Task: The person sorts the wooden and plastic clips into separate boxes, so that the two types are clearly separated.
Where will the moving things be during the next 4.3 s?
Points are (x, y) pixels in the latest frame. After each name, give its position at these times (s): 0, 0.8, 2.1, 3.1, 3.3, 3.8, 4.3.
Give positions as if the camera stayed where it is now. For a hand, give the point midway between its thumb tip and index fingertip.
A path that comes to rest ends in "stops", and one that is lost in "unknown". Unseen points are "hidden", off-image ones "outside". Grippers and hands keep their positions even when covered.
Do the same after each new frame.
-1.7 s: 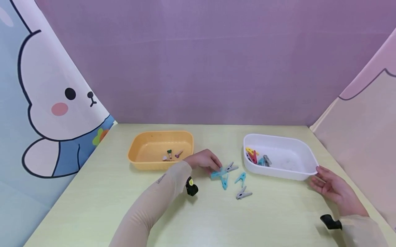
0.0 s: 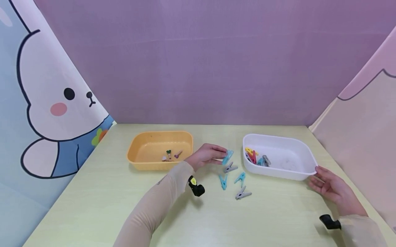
light blue plastic clip: (228, 158) (234, 154) (252, 155) (258, 151) (258, 152) (258, 159) (255, 161)
left hand: (226, 153) (232, 151) (248, 151) (255, 146) stops

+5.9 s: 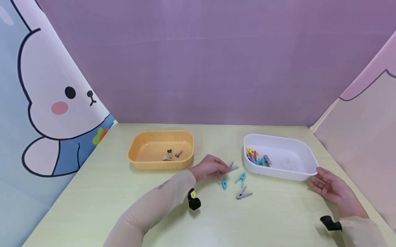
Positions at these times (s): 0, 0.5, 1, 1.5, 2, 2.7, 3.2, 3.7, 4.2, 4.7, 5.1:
light blue plastic clip: (224, 183) (224, 183) (224, 182) (224, 182) (223, 180) (224, 176) (226, 168) (230, 163) (236, 155) (242, 150) (247, 149)
left hand: (229, 171) (222, 178) (221, 181) (221, 181) (220, 180) (221, 174) (224, 167) (228, 162) (233, 154) (240, 149) (244, 149)

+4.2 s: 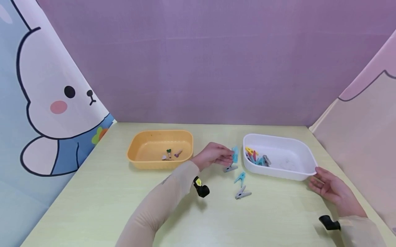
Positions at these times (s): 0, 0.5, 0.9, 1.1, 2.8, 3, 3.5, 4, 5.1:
light blue plastic clip: (235, 155) (241, 150) (246, 149) (248, 149) (260, 141) (261, 144) (262, 148) (261, 154) (261, 154)
left hand: (233, 154) (239, 149) (244, 149) (245, 148) (257, 141) (258, 143) (259, 145) (259, 145) (249, 146)

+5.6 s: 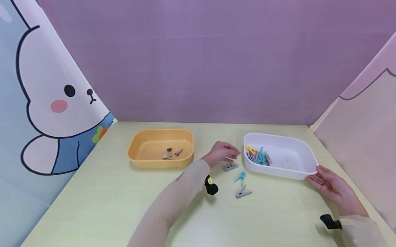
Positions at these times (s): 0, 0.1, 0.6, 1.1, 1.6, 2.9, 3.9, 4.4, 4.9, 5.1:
gray plastic clip: (231, 167) (231, 167) (231, 167) (232, 166) (232, 166) (232, 148) (235, 136) (243, 133) (250, 132) (253, 133)
left hand: (239, 153) (237, 155) (230, 163) (230, 167) (230, 168) (229, 151) (234, 138) (242, 135) (250, 133) (253, 133)

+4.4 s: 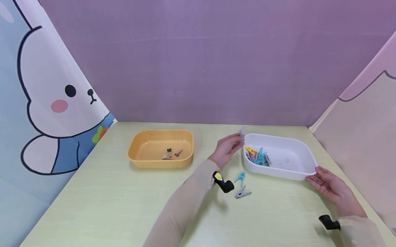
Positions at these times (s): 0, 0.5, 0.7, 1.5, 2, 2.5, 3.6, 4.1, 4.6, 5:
gray plastic clip: (243, 133) (249, 132) (252, 133) (261, 136) (266, 141) (272, 150) (282, 160) stops
left hand: (242, 135) (249, 134) (253, 134) (262, 138) (265, 142) (269, 149) (273, 149) (271, 146) (261, 147) (250, 152)

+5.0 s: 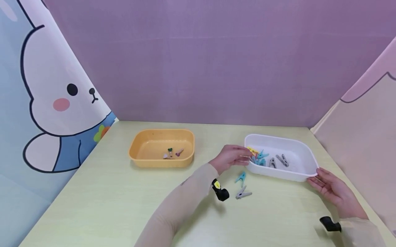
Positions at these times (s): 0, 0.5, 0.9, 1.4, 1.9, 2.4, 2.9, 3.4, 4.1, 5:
light blue plastic clip: (241, 178) (241, 178) (241, 178) (241, 179) (240, 179) (239, 181) (242, 173) (246, 163) (251, 152) (259, 142)
left hand: (250, 153) (242, 167) (243, 174) (243, 179) (242, 180) (241, 179) (244, 171) (246, 164) (252, 150) (259, 140)

